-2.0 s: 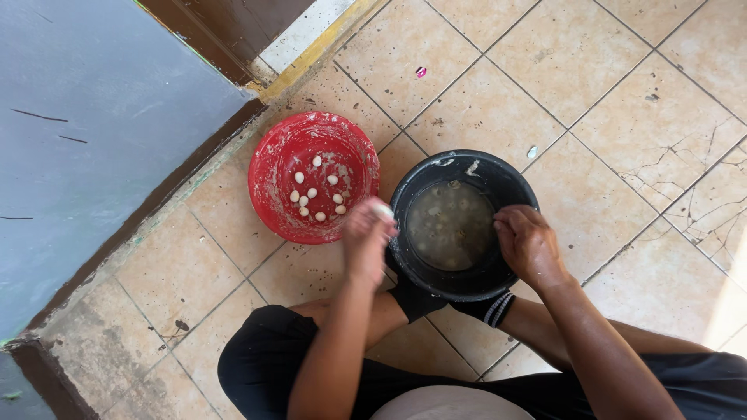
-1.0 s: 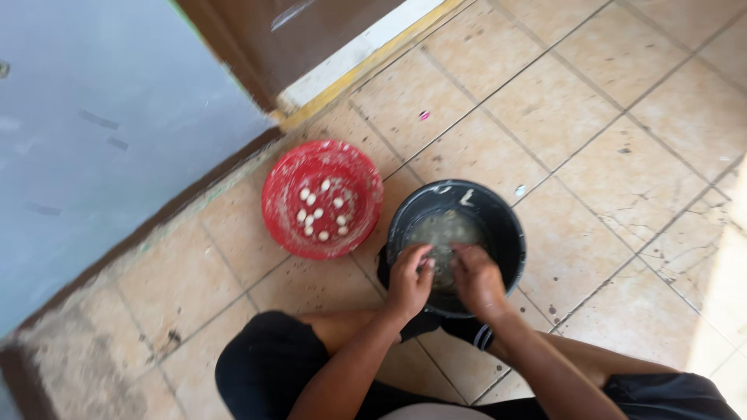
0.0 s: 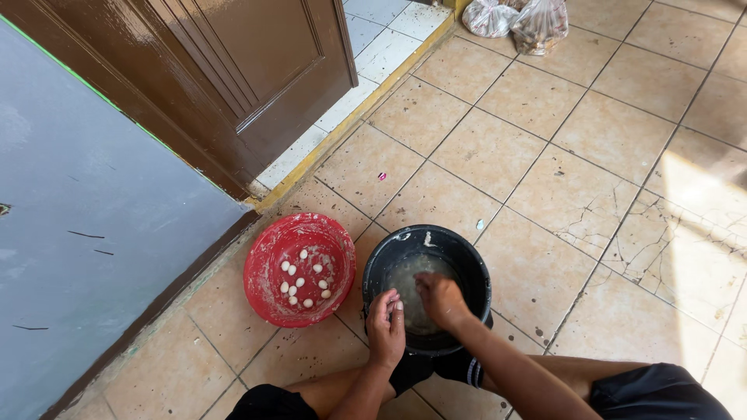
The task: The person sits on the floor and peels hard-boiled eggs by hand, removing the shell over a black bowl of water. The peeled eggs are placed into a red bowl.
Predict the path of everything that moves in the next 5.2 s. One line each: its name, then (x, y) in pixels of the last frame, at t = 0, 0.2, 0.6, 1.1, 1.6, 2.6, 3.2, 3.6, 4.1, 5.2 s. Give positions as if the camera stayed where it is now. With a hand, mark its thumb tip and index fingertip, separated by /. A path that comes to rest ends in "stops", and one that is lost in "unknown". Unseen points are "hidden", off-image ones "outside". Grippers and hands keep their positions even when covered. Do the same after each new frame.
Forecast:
left hand: (398, 302)/(395, 290) (396, 300)/(394, 290) (396, 300)/(393, 289) (400, 303)/(397, 293) (397, 296)/(393, 288) (431, 297)/(426, 280) (430, 299)/(431, 284) (423, 298)/(423, 281) (421, 299)/(412, 286) (427, 303)/(428, 287)
right hand: (417, 300)/(414, 291) (408, 321)/(402, 316) (407, 321)/(397, 317) (407, 330)/(398, 319) (412, 329)/(403, 324) (437, 285)/(437, 275) (438, 290)/(439, 287) (438, 290)/(437, 286) (430, 294)/(428, 286) (434, 293)/(436, 289)

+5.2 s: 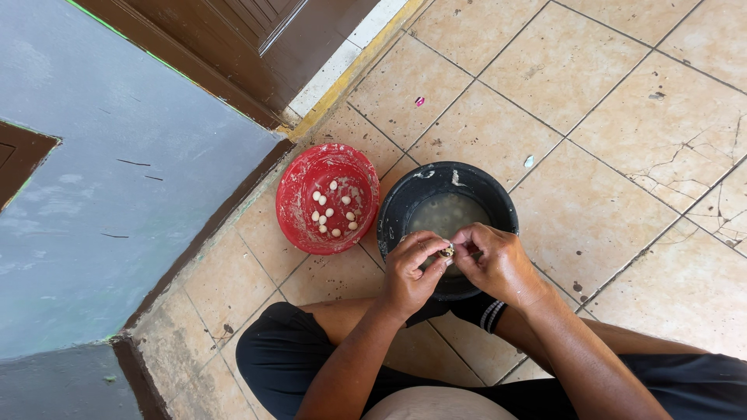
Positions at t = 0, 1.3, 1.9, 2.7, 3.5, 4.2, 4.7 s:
left hand: (446, 257)/(448, 242) (433, 250)/(439, 229) (435, 249)/(436, 232) (435, 250)/(439, 231) stops
right hand: (456, 247)/(460, 244) (457, 248)/(459, 245) (456, 241)/(455, 234) (472, 224)/(469, 220) (451, 250)/(452, 244) (448, 249)/(443, 242) (465, 234)/(462, 231)

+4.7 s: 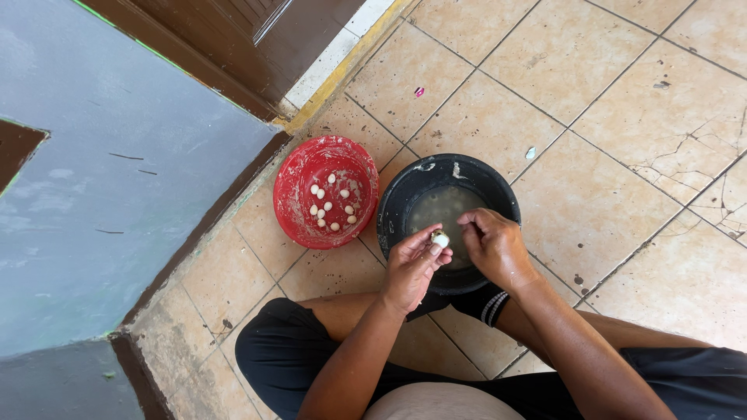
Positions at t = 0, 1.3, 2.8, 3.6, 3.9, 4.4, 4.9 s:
small boiled quail egg: (440, 239) (446, 239) (438, 241) (444, 253) stops
left hand: (437, 247)/(442, 227) (440, 248)/(446, 224) (427, 233)/(435, 229) (455, 264)/(450, 244) stops
right hand: (466, 226)/(462, 223) (461, 230)/(460, 225) (451, 241)/(450, 235) (456, 252)/(450, 246) (455, 252)/(451, 246) (454, 255)/(453, 246) (457, 246)/(456, 244)

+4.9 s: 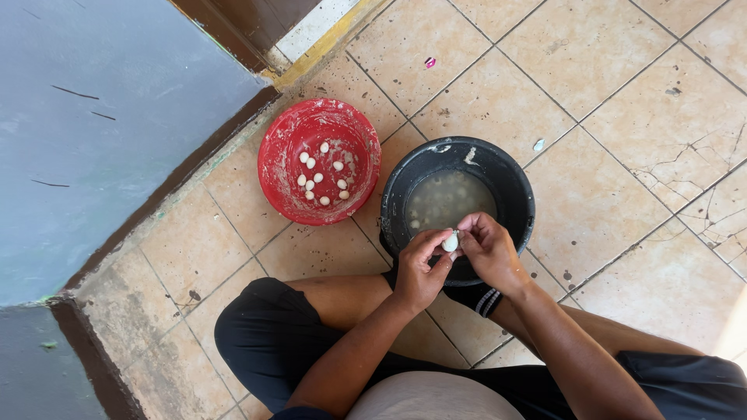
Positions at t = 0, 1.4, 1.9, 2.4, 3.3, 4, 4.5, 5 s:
small boiled quail egg: (449, 241) (446, 239) (446, 243) (344, 220) (311, 146) stops
small boiled quail egg: hidden hidden hidden hidden hidden (476, 235) (479, 216) (474, 219)
left hand: (454, 253)/(454, 229) (442, 243)/(444, 212) (444, 242)/(450, 216) (334, 198)/(341, 195) (396, 211)/(383, 191) (446, 220)/(452, 200) (444, 240)/(450, 227) (434, 219)/(437, 188)
right hand: (459, 232)/(458, 230) (457, 240)/(452, 227) (459, 235)/(457, 229) (467, 267)/(462, 259) (461, 237)/(453, 220) (471, 240)/(474, 224) (478, 221)/(479, 204) (443, 260)/(445, 258)

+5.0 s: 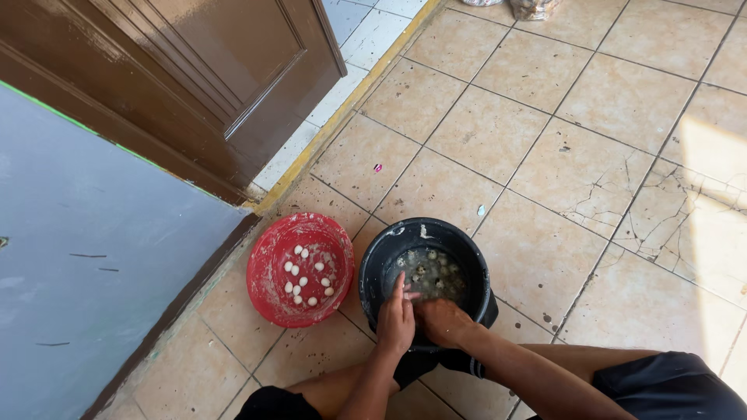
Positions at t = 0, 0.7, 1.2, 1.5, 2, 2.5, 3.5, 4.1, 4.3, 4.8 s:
small boiled quail egg: (434, 289) (430, 294) (420, 298) (416, 298) (418, 304) (410, 305) (410, 311) (413, 312) (407, 304) (411, 304)
left hand: (406, 299)/(402, 272) (429, 301)/(429, 287) (418, 303)/(419, 292) (418, 304)/(415, 290) (421, 309)/(419, 297) (408, 310)/(407, 298) (403, 308)/(409, 301) (407, 311)/(410, 305) (401, 308)/(402, 296) (412, 313)/(407, 300)
right hand: (423, 335)/(425, 334) (435, 294)/(427, 290) (430, 295)/(422, 292) (426, 299)/(421, 292) (426, 303)/(428, 296) (420, 308)/(418, 299) (419, 309)/(414, 301) (429, 298)/(426, 292) (423, 302)/(420, 293) (417, 305)/(416, 299)

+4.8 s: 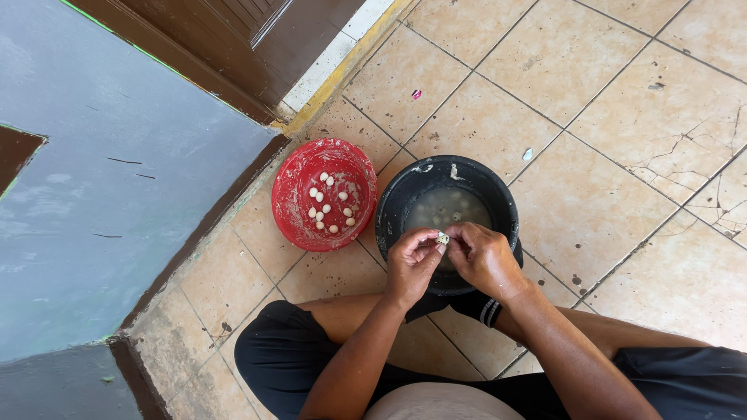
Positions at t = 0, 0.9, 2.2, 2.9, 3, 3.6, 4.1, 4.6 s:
right hand: (449, 241)/(449, 234) (459, 237)/(454, 232) (463, 232)/(462, 226) (452, 247)/(454, 241) (454, 244)/(453, 240) (444, 244)/(441, 239) (449, 243)/(447, 238) (460, 230)/(461, 226)

